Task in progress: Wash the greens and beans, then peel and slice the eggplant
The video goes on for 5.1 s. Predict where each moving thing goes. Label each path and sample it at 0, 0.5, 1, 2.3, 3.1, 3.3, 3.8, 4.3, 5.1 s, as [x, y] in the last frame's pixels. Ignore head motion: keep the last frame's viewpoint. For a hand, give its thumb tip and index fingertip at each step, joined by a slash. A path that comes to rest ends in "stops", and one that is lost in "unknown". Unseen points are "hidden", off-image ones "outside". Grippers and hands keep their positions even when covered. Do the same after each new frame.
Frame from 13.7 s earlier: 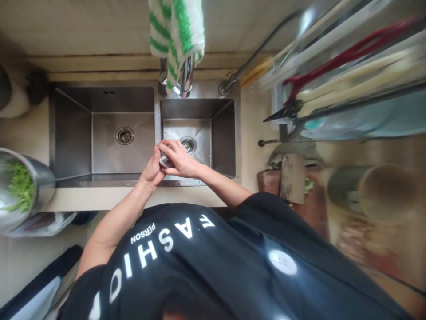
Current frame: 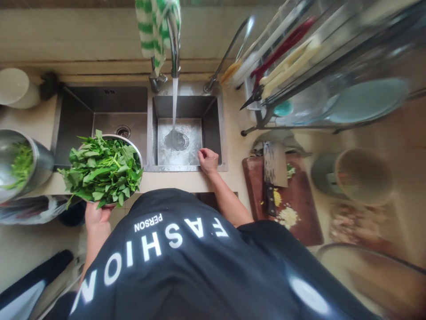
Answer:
stainless steel bowl: hidden hidden [112, 168] [149, 151] [130, 149] [132, 150] [145, 152] [151, 149] [129, 144]
pile of leafy greens: hidden hidden [107, 169] [140, 154] [126, 150] [128, 151] [141, 155] [149, 155] [129, 145]
right hand: [200, 152]/[198, 154] [200, 152]/[198, 154] [200, 153]/[199, 155] [146, 146]/[140, 148] [188, 134]/[187, 125] [187, 138]/[186, 126] unknown

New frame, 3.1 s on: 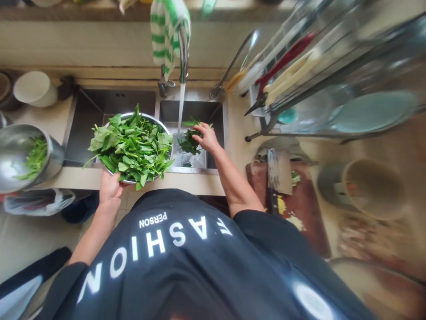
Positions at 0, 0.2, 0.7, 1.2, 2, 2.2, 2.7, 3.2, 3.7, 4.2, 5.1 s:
stainless steel bowl: [136, 148] [138, 148] [151, 151] [157, 148] [137, 142] [140, 143] [155, 144] [152, 147] [139, 146] [146, 147] [162, 148]
pile of leafy greens: [133, 148] [135, 149] [147, 153] [155, 154] [136, 143] [139, 144] [153, 144] [150, 146] [138, 146] [145, 147] [161, 152]
left hand: [128, 170]/[120, 159] [129, 169]/[120, 160] [141, 167]/[131, 156] [142, 170]/[136, 156] [126, 169]/[117, 152] [130, 169]/[121, 152] [142, 170]/[135, 151] [143, 168]/[135, 154] [130, 168]/[118, 151] [134, 170]/[125, 154] [146, 170]/[139, 151]

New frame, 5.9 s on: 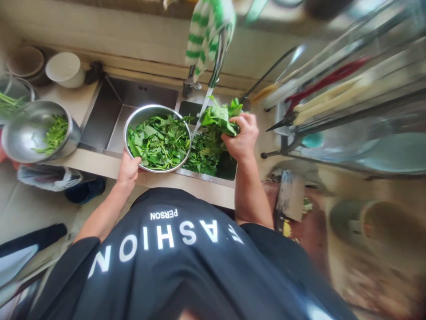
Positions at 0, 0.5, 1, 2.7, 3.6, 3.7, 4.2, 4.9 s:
stainless steel bowl: [158, 140] [160, 139] [170, 138] [173, 138] [172, 138] [182, 141] [174, 135] [163, 134]
pile of leafy greens: [158, 143] [160, 142] [168, 145] [169, 145] [169, 146] [179, 151] [179, 151] [182, 148]
left hand: [142, 161]/[137, 144] [144, 161]/[137, 143] [152, 163]/[146, 144] [155, 160]/[148, 141] [155, 160]/[148, 141] [161, 161]/[155, 142] [156, 158]/[147, 134] [153, 153]/[141, 137]
right hand: [220, 130]/[222, 123] [198, 142]/[203, 120] [175, 151]/[168, 136] [172, 143]/[165, 135] [180, 133]/[182, 116] [163, 137]/[164, 119] [169, 146]/[169, 122] [188, 137]/[183, 132]

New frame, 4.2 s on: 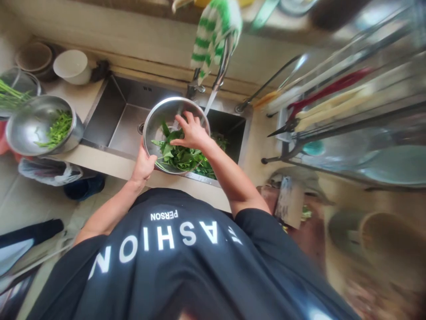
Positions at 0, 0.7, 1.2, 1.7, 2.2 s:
stainless steel bowl: [176, 136] [165, 134] hidden hidden [172, 113]
pile of leafy greens: [181, 152] [184, 149] [202, 153] stops
right hand: [171, 146]/[172, 123] [190, 139]/[186, 133] [182, 137]/[180, 124] [183, 146]/[181, 149] [179, 136]/[176, 134]

